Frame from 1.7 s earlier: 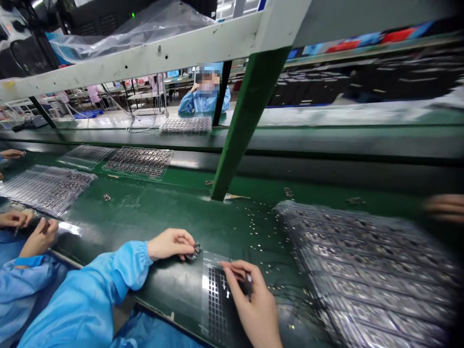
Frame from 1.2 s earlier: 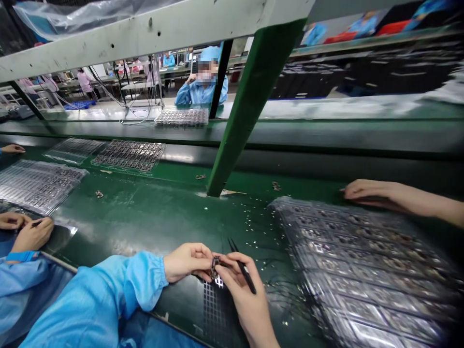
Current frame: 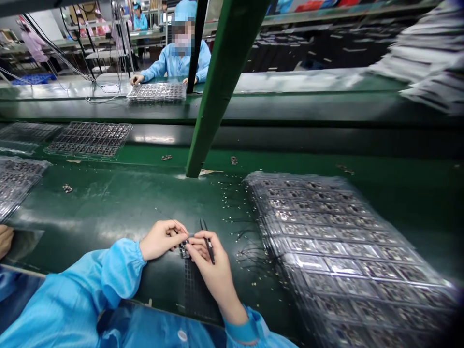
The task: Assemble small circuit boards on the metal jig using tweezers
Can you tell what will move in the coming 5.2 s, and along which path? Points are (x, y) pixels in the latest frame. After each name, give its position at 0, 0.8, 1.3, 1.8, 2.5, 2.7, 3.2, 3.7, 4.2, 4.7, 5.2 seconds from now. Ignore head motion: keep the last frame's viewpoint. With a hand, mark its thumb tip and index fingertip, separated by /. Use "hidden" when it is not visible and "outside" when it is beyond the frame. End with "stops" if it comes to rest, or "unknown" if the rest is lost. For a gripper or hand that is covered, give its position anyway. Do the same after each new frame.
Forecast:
black tweezers: (208, 243) (212, 245) (235, 253) (243, 263) (242, 268) (242, 268) (248, 276) (242, 275) stops
small dark circuit board: (184, 248) (187, 250) (186, 250) (192, 258) (200, 267) (200, 268) (198, 270) stops
left hand: (190, 236)/(187, 236) (190, 241)/(188, 241) (189, 241)/(187, 243) (197, 251)/(195, 255) (204, 260)/(202, 266) (205, 259)/(201, 265) (207, 261)/(202, 261) stops
right hand: (187, 243)/(195, 238) (193, 244)/(197, 240) (242, 248)/(225, 235) (229, 254)/(228, 257) (220, 256)/(224, 266) (220, 256)/(224, 266) (228, 262)/(230, 269) (223, 262)/(227, 270) stops

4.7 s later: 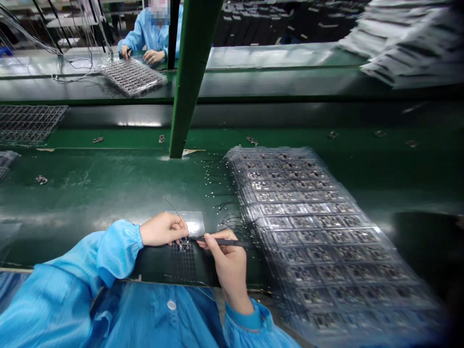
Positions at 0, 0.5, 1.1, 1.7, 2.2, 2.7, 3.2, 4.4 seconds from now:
black tweezers: (222, 242) (220, 242) (221, 242) (220, 242) (221, 242) (217, 242) (210, 234) (205, 232)
right hand: (205, 233)/(208, 239) (204, 233)/(208, 239) (204, 233)/(208, 239) (204, 233)/(208, 239) (204, 233)/(208, 239) (203, 235)/(206, 242) (200, 229)/(196, 224) (188, 233)/(190, 230)

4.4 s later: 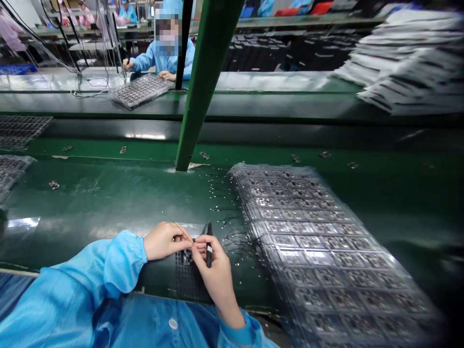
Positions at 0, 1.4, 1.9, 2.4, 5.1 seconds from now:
black tweezers: (210, 246) hidden hidden (211, 245) (224, 252)
small dark circuit board: (188, 253) (92, 152) stops
small dark circuit board: (67, 148) hidden (69, 124) (189, 234) (179, 239)
left hand: (190, 243)/(192, 246) (69, 151)/(62, 148) (83, 138)/(82, 136) (186, 234)/(191, 228) (182, 236)/(182, 237)

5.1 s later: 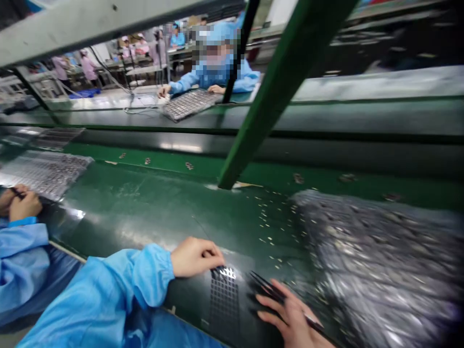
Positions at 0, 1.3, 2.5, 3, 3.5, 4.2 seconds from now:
black tweezers: (283, 301) (285, 307) (284, 310) stops
small dark circuit board: (220, 265) (229, 290) stops
left hand: (223, 262)/(223, 264) (235, 279)/(230, 284) (236, 277)/(229, 278) (236, 277)/(229, 280) (236, 277)/(230, 279) (238, 281)/(231, 280)
right hand: (281, 296)/(271, 287) (258, 286)/(265, 300) stops

